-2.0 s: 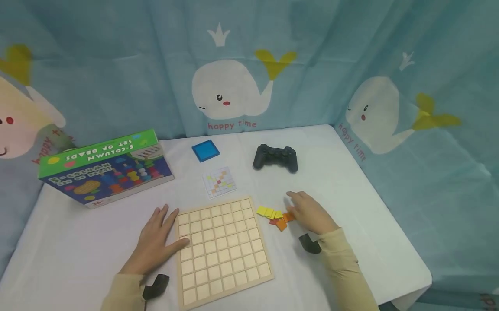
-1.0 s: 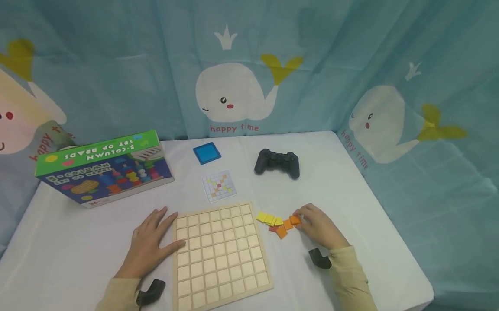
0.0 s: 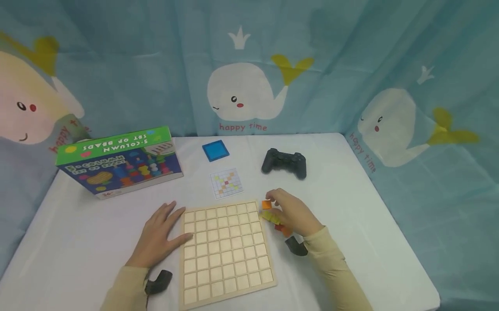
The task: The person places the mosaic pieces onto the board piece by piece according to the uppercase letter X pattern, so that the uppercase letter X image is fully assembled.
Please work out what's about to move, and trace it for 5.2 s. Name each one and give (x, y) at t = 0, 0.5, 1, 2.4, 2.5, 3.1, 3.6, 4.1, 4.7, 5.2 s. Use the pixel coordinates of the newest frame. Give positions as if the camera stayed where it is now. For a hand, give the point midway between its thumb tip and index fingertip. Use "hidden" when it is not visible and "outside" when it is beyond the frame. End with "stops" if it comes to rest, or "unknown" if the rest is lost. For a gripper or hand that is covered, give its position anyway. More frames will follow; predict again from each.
orange square mosaic tile: (267, 205) (218, 210) (203, 222) (200, 225) stops
orange square mosaic tile: (303, 222) (303, 222) (303, 222) (303, 222) (303, 222) (303, 222) (303, 222) (302, 222) (305, 222) (306, 212)
right hand: (263, 207) (215, 216) (197, 224) (196, 228) (195, 228) (231, 227) (294, 228) (298, 227) (301, 224) (302, 214)

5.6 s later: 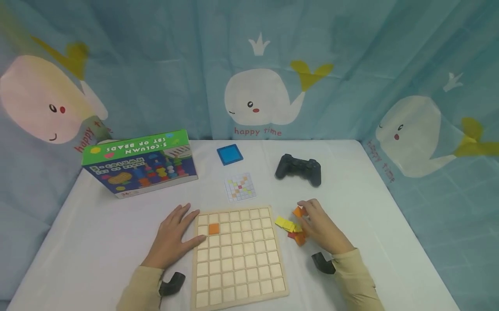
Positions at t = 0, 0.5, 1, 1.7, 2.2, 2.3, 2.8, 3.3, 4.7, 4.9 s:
orange square mosaic tile: (299, 212) (263, 219) (257, 223) stops
yellow square mosaic tile: (297, 228) (297, 228) (297, 228) (297, 228) (297, 228) (297, 228) (297, 228) (296, 227) (265, 223) (245, 229)
right hand: (294, 215) (257, 219) (251, 225) (252, 227) (253, 224) (258, 221) (294, 223) (291, 230) (264, 230) (243, 235)

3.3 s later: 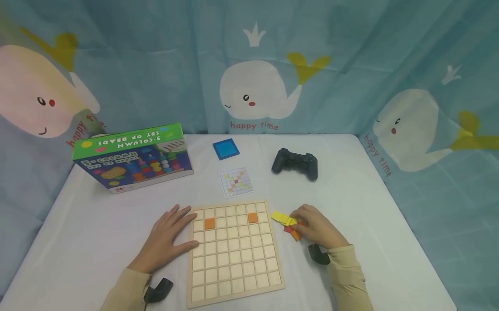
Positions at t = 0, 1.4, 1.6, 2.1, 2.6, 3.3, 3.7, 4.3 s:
yellow square mosaic tile: (292, 222) (261, 218) (241, 224) (222, 234) stops
right hand: (287, 225) (259, 225) (239, 230) (217, 238) (214, 238) (214, 239) (214, 237) (256, 222)

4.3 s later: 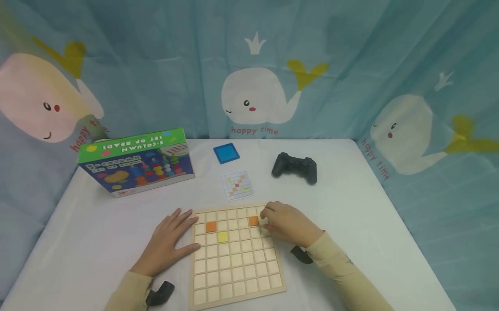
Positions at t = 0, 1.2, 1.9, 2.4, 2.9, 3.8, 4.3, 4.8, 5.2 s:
yellow square mosaic tile: hidden (286, 223) (267, 222) (248, 230) stops
right hand: (258, 224) (280, 228) (265, 226) (246, 235) (242, 237) (241, 238) (281, 234) (300, 237) (302, 236)

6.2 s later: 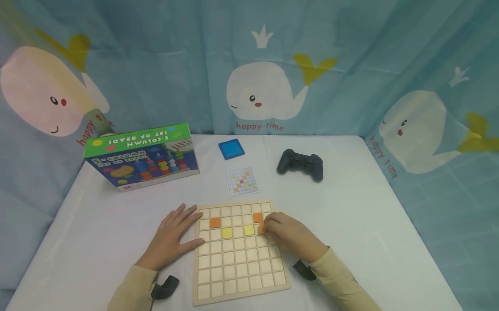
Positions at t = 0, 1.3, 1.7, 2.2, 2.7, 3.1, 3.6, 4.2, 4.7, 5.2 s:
orange square mosaic tile: (262, 229) (238, 243) stops
yellow square mosaic tile: (292, 222) (292, 222) (292, 222) (291, 222) (291, 222) (290, 222) (273, 219) (234, 249) (219, 261) (214, 262)
right hand: (261, 235) (234, 249) (234, 249) (269, 228) (283, 224) (283, 226) (267, 225) (228, 254) (213, 266) (206, 266)

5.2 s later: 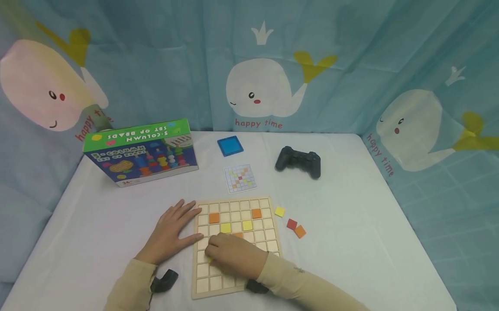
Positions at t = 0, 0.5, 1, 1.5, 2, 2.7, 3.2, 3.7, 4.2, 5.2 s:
orange square mosaic tile: (300, 232) (300, 232) (300, 232) (300, 232) (300, 231) (301, 231) (300, 230) (286, 235) (257, 247) hidden
right hand: (205, 261) (206, 259) (206, 259) (207, 259) (258, 236) (294, 238) (296, 237) (281, 241) (251, 252) (237, 257)

